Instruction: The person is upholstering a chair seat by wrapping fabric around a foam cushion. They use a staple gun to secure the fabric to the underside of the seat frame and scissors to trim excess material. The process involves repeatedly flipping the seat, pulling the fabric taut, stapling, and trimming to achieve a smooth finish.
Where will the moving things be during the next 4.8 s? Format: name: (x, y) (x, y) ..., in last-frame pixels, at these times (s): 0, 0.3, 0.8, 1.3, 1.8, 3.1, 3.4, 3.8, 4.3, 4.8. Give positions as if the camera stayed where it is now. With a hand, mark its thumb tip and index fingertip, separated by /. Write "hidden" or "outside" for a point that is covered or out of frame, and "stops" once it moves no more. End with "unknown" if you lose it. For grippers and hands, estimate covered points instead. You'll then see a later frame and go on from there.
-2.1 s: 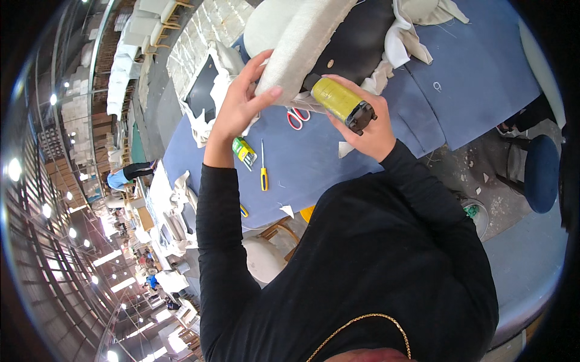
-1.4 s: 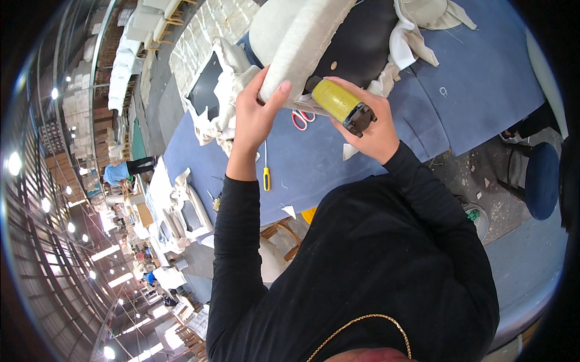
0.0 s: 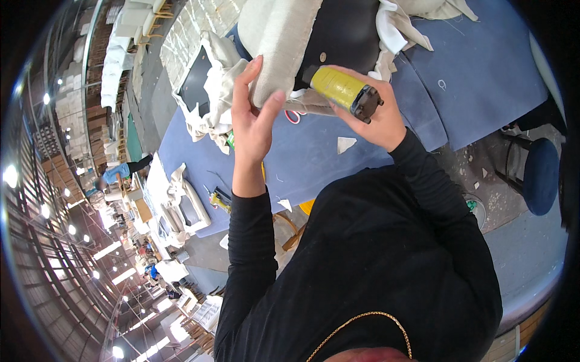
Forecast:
yellow pneumatic staple gun: (343, 91) (339, 104) (333, 108) (329, 122) (325, 135) (460, 84) (462, 103) stops
beige chair seat with loose fabric edges: (313, 45) (314, 46) (317, 46) (317, 48) (316, 48) (410, 106) (405, 106) (404, 105) (410, 100) (409, 94)
left hand: (281, 93)/(260, 64) (287, 91)/(263, 64) (292, 103)/(263, 68) (291, 111)/(261, 71) (292, 113)/(261, 73) (381, 152)/(381, 117) (376, 153)/(375, 118) (376, 154)/(373, 118) (377, 159)/(375, 125) (376, 162)/(377, 128)
right hand: (336, 106)/(329, 71) (333, 120)/(323, 80) (336, 128)/(319, 86) (333, 140)/(315, 95) (328, 151)/(310, 104) (471, 94)/(455, 92) (464, 169)/(466, 147) (486, 163)/(473, 160) (485, 122)/(467, 124) (456, 31)/(439, 33)

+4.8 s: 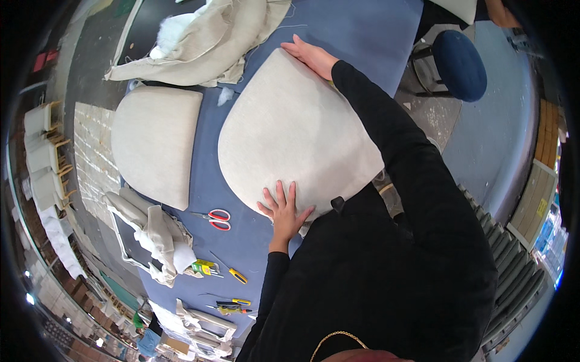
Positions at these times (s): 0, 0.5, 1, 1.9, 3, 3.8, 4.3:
yellow pneumatic staple gun: (346, 91) (346, 91) (346, 91) (346, 91) (204, 287) (217, 308) (207, 301)
beige chair seat with loose fabric edges: (295, 138) (301, 140) (299, 142) (216, 282) (222, 290) (223, 311) (219, 300)
left hand: (312, 210)/(291, 184) (307, 210)/(287, 184) (255, 205)/(234, 203) (197, 296)/(201, 266) (175, 308)/(178, 289) (204, 304)/(163, 311) (186, 316)/(175, 302)
right hand: (295, 34)/(281, 46) (402, 127)/(383, 137) (404, 120)/(383, 125) (279, 329)/(271, 316) (215, 287)/(189, 286) (231, 302)/(196, 311) (217, 299)/(194, 302)

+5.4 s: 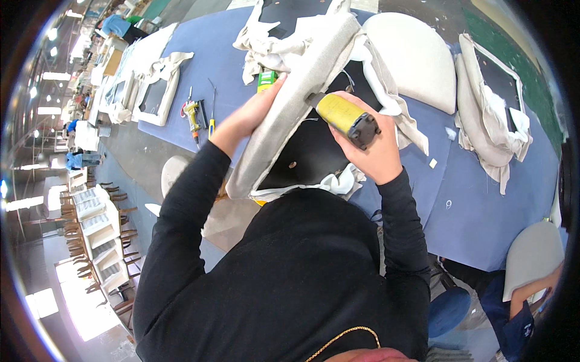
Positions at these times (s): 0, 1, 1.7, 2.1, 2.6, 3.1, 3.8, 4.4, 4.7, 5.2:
yellow pneumatic staple gun: (345, 118) (312, 143) (315, 152) (293, 158) (305, 157) (288, 171) (293, 174) (281, 190) (310, 187) (425, 205)
beige chair seat with loose fabric edges: (310, 118) (301, 115) (304, 124) (303, 119) (298, 123) (304, 115) (300, 125) (304, 119) (306, 113) (402, 143)
left hand: (285, 78)/(291, 86) (273, 95)/(286, 80) (288, 135)/(291, 91) (265, 117)/(273, 91) (274, 141)/(270, 104) (275, 155)/(276, 105) (272, 161)/(265, 119) (267, 171)/(264, 118) (270, 180)/(266, 121) (357, 223)/(392, 167)
right hand: (337, 132)/(336, 96) (320, 153)/(312, 119) (317, 160)/(310, 127) (305, 171)/(297, 133) (310, 166)/(302, 136) (300, 184)/(291, 147) (300, 186)/(291, 150) (289, 205)/(284, 163) (316, 206)/(310, 168) (451, 186)/(458, 177)

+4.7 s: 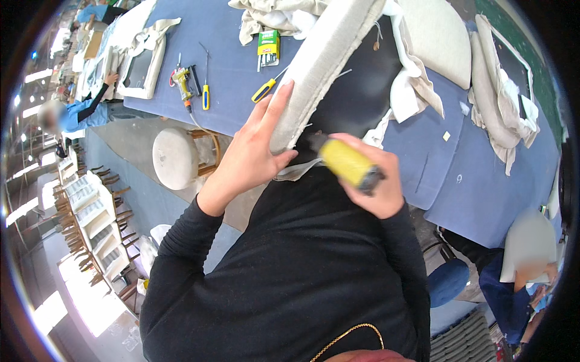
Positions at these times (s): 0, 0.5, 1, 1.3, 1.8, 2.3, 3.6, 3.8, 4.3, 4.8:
yellow pneumatic staple gun: (348, 163) (474, 193) hidden hidden hidden hidden hidden hidden hidden hidden
beige chair seat with loose fabric edges: (343, 74) (478, 133) (459, 169) (442, 156) (440, 149) stops
finished beige chair seat: (437, 41) (437, 41) (437, 41) (437, 41) (437, 41) (440, 1) (261, 131) (220, 99) (193, 100) (206, 91)
left hand: (290, 152)/(288, 81) (411, 210)/(442, 148) (394, 141)/(393, 117) (396, 147)/(401, 126) (414, 59)/(409, 66) (423, 41)/(416, 48) (272, 140)/(287, 126) (226, 140)/(236, 124) (210, 114)/(206, 112) (272, 103)/(271, 100)
right hand: (343, 182)/(338, 139) (466, 162)/(471, 154) (486, 186)/(502, 176) (465, 175)/(482, 179) (472, 178)/(484, 185) (471, 175)/(484, 183) (396, 78)/(396, 48) (330, 70)/(329, 28) (436, 165)/(439, 156) (455, 196)/(462, 191)

